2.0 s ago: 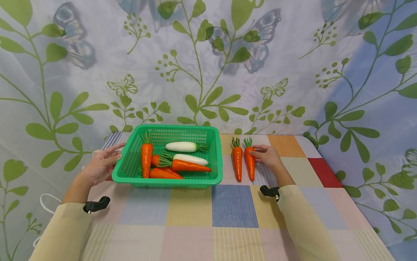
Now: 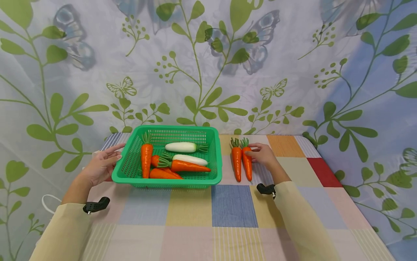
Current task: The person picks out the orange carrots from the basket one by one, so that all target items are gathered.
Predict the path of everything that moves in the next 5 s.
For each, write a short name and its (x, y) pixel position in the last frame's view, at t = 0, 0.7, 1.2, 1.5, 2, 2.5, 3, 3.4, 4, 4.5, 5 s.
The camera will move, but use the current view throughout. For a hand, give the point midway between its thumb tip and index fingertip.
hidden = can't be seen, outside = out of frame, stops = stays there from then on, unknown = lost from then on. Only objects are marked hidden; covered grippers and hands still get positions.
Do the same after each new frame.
right hand: (250, 150) (252, 149) (253, 148) (252, 144) (246, 143) (237, 143) (224, 147) (216, 150) (202, 158) (192, 162) (183, 164)

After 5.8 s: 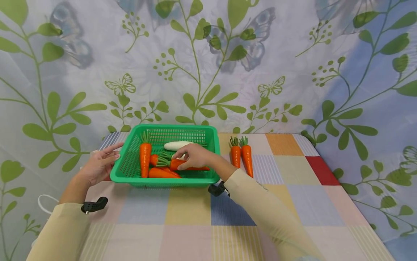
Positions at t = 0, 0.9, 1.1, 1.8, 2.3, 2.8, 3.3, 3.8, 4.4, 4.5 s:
orange carrot: (186, 167) (185, 166) (185, 167) (185, 167) (183, 165) (186, 155) (189, 152) (196, 152) (202, 150) (203, 150)
right hand: (178, 165) (176, 167) (176, 167) (176, 167) (175, 165) (177, 149) (182, 144) (190, 141) (200, 137) (202, 136)

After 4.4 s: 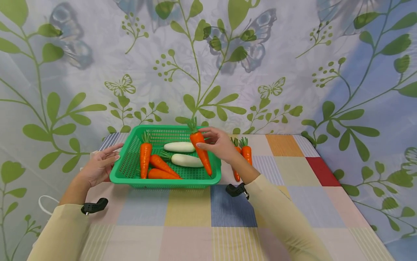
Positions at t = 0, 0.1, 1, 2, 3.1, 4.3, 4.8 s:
orange carrot: (202, 152) (203, 151) (211, 148) (225, 145) (249, 151) (258, 156) (259, 159)
right hand: (200, 138) (202, 137) (213, 133) (231, 130) (255, 135) (262, 143) (262, 146)

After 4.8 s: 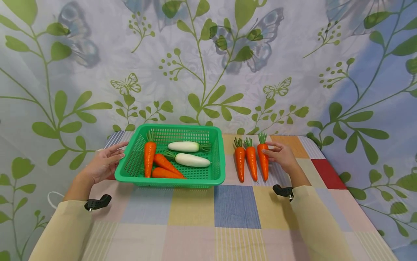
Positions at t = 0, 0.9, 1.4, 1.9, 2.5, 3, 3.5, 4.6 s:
right hand: (267, 147) (267, 149) (267, 150) (267, 150) (268, 150) (270, 148) (265, 146) (233, 151)

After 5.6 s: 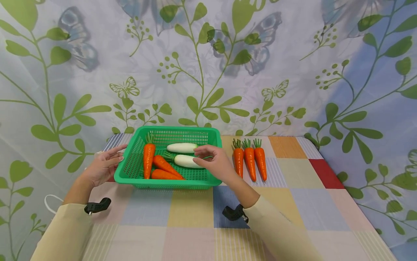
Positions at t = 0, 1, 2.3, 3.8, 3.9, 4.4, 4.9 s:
right hand: (196, 156) (162, 149) (147, 142) (146, 149) (145, 149) stops

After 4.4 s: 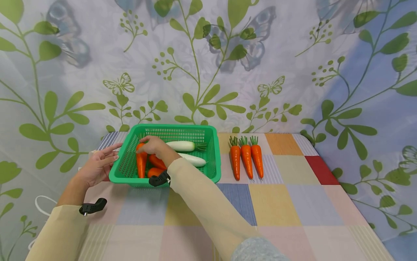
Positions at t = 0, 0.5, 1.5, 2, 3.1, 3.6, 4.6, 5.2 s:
orange carrot: (141, 159) (143, 159) (147, 154) (152, 148) (171, 144) (187, 143) (233, 147) (264, 150)
right hand: (139, 147) (139, 149) (147, 140) (152, 134) (173, 128) (190, 127) (237, 132) (269, 136)

